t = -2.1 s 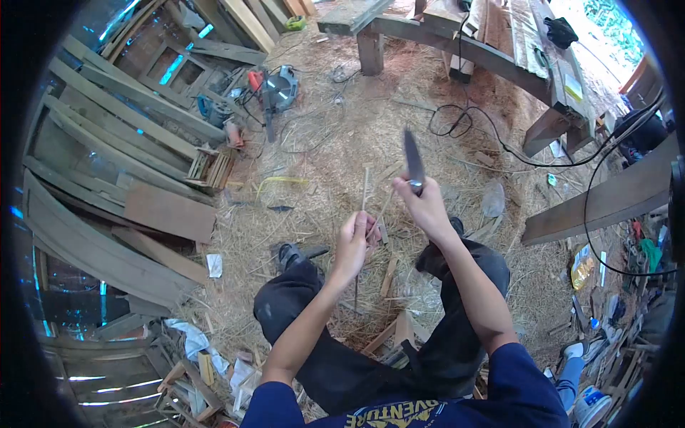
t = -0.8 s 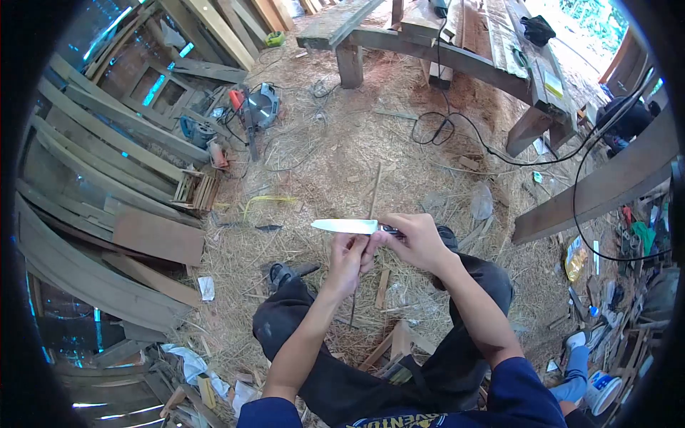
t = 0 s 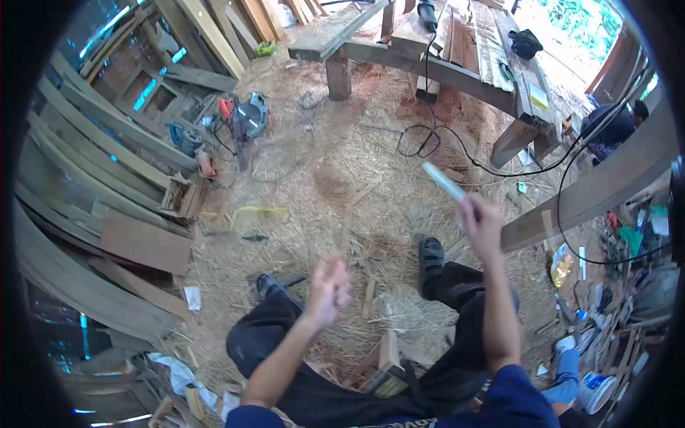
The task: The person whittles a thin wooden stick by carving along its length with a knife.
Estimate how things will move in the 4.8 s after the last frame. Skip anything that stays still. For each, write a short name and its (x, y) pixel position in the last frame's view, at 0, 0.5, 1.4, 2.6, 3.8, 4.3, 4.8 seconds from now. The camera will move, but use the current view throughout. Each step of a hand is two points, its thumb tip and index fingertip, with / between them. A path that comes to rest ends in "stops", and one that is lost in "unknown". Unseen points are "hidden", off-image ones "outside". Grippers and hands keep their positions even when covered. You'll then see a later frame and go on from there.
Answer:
knife with dark handle: (452, 188) (354, 247) (339, 243) (342, 243) (366, 232) (388, 227) (396, 224)
thin wooden stick: (356, 257) (353, 259) (344, 256) (349, 254) (344, 262) (362, 264) (337, 261)
left hand: (339, 263)/(342, 254) (353, 251)/(357, 236) (346, 250)/(351, 237) (352, 244)/(352, 228) (343, 239)/(355, 243) (365, 239)/(371, 249) (334, 248)/(345, 251)
right hand: (456, 204)/(462, 200) (371, 258)/(375, 245) (355, 251)/(361, 239) (360, 252)/(362, 235) (382, 244)/(389, 232) (373, 230)/(382, 228) (414, 236)/(408, 212)

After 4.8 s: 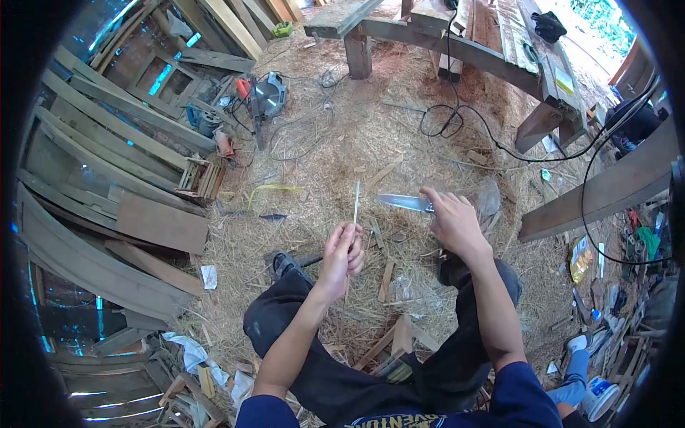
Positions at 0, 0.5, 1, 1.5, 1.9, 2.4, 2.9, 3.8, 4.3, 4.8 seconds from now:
knife with dark handle: (415, 203) (361, 210) (385, 207) (381, 204) (371, 228) (395, 208) (386, 222) (395, 215) (391, 201) (393, 195)
thin wooden stick: (352, 241) (359, 240) (365, 247) (359, 235) (370, 241) (367, 244) (375, 250) (366, 223) (322, 152) (344, 151)
left hand: (349, 227)/(361, 231) (362, 220)/(369, 223) (372, 232)/(383, 235) (363, 222)/(373, 211) (373, 231)/(379, 214) (370, 228)/(377, 214) (380, 240)/(387, 230) (365, 227)/(363, 221) (371, 212)/(380, 208) (357, 208)/(363, 209)
right hand: (434, 217)/(429, 192) (379, 217)/(390, 204) (401, 216)/(412, 206) (395, 214)/(408, 209) (391, 237)/(400, 225) (409, 221)/(422, 216) (403, 230)/(416, 223) (394, 225)/(399, 219) (380, 216)/(369, 213) (395, 212)/(395, 213)

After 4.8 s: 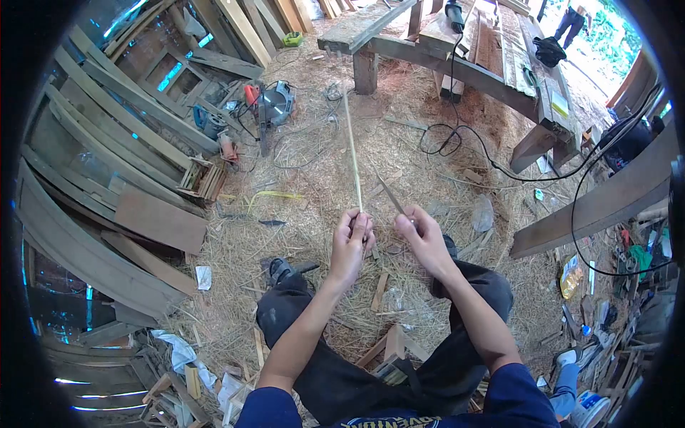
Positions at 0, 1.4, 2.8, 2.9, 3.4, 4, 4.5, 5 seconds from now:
knife with dark handle: (396, 203) (406, 210) (412, 207) (436, 191) (379, 231) (439, 180) (397, 214) (385, 236)
thin wooden stick: (354, 160) (401, 174) (403, 166) (402, 174) (386, 208) (395, 211) (388, 166) (417, 166)
left hand: (363, 213)/(368, 215) (371, 244)/(374, 247) (375, 242)/(382, 248) (373, 247)/(380, 254) (371, 237)/(380, 240) (367, 263)/(373, 252) (372, 236)/(379, 228) (383, 244)/(387, 223)
right hand: (398, 219)/(397, 220) (412, 219)/(418, 199) (421, 214)/(430, 196) (436, 203)/(446, 188) (386, 240)/(396, 221) (443, 193)/(454, 183) (406, 224)/(410, 215) (396, 244)/(404, 223)

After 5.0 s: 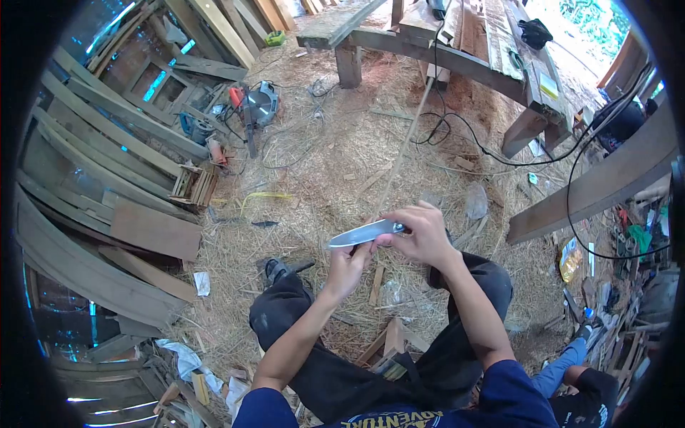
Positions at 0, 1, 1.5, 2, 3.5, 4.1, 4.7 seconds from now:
knife with dark handle: (370, 232) (366, 221) (416, 184) (383, 206) (355, 237) (445, 153) (353, 226)
thin wooden stick: (400, 158) (378, 180) (387, 192) (379, 212) (369, 188) (400, 234) (363, 195)
left hand: (370, 241)/(373, 219) (363, 232)/(373, 227) (364, 252)/(371, 236) (363, 245)/(369, 237) (365, 238)/(362, 226) (380, 269)/(383, 277) (360, 229)/(366, 237)
right hand: (382, 240)/(389, 218) (374, 232)/(385, 210) (420, 194)/(436, 182) (398, 210)/(413, 196) (364, 246)/(375, 232) (443, 168)/(451, 171) (362, 239)/(376, 224)

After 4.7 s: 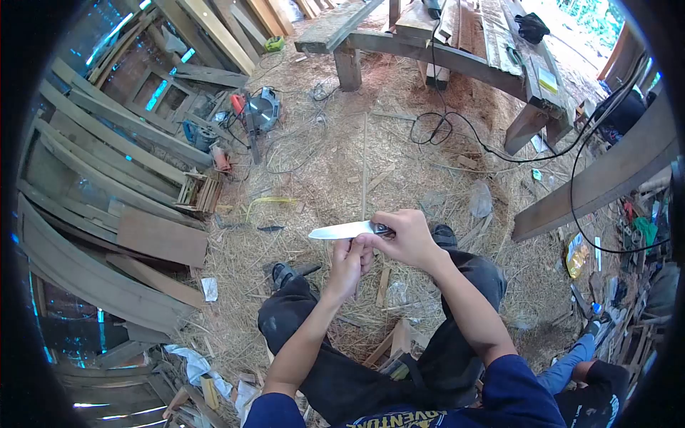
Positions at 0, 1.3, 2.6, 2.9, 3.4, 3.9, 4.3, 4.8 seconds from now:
knife with dark handle: (354, 229) (358, 240) (359, 232) (359, 240) (414, 188) (379, 205) (384, 230) (359, 219)
thin wooden stick: (364, 198) (368, 217) (369, 205) (369, 215) (372, 232) (370, 236) (359, 232) (291, 190)
left hand: (362, 231)/(368, 239) (367, 244)/(368, 233) (367, 232)/(370, 225) (370, 240)/(374, 230) (371, 245)/(377, 250) (369, 242)/(366, 250) (354, 240)/(351, 232) (336, 222)/(347, 223)
right hand: (363, 241)/(377, 226) (367, 249)/(378, 233) (370, 241)/(379, 227) (369, 253)/(380, 232) (415, 196)/(428, 189) (384, 221)/(399, 191) (391, 240)/(403, 235) (350, 238)/(354, 240)

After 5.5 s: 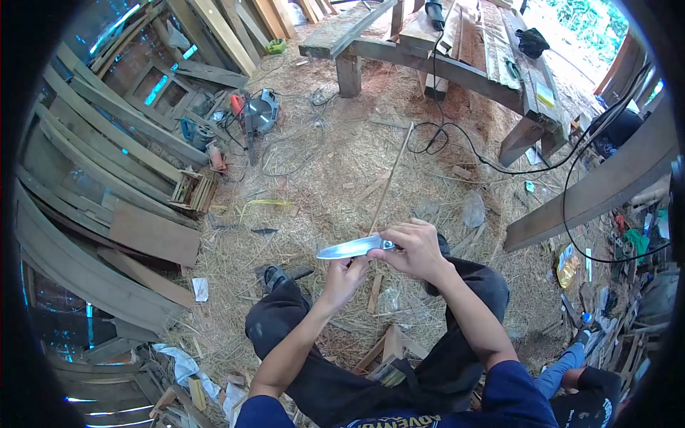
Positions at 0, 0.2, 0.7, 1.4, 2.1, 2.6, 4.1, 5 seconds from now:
knife with dark handle: (362, 247) (371, 247) (428, 181) (355, 235) (435, 178) (459, 161) (423, 190) (370, 216)
thin wooden stick: (385, 193) (391, 205) (381, 228) (371, 189) (383, 221) (394, 220) (386, 213) (361, 193)
left hand: (368, 251)/(375, 243) (370, 258)/(380, 261) (360, 274)/(372, 270) (360, 244)/(366, 246) (362, 264)/(368, 247) (361, 271)/(367, 254) (355, 270)/(364, 251) (352, 245)/(360, 231)
right hand: (372, 256)/(383, 237) (382, 258)/(392, 242) (431, 195)/(442, 194) (368, 246)/(378, 232) (439, 191)/(452, 188) (449, 183)/(458, 186) (428, 201)/(444, 201) (379, 228)/(391, 219)

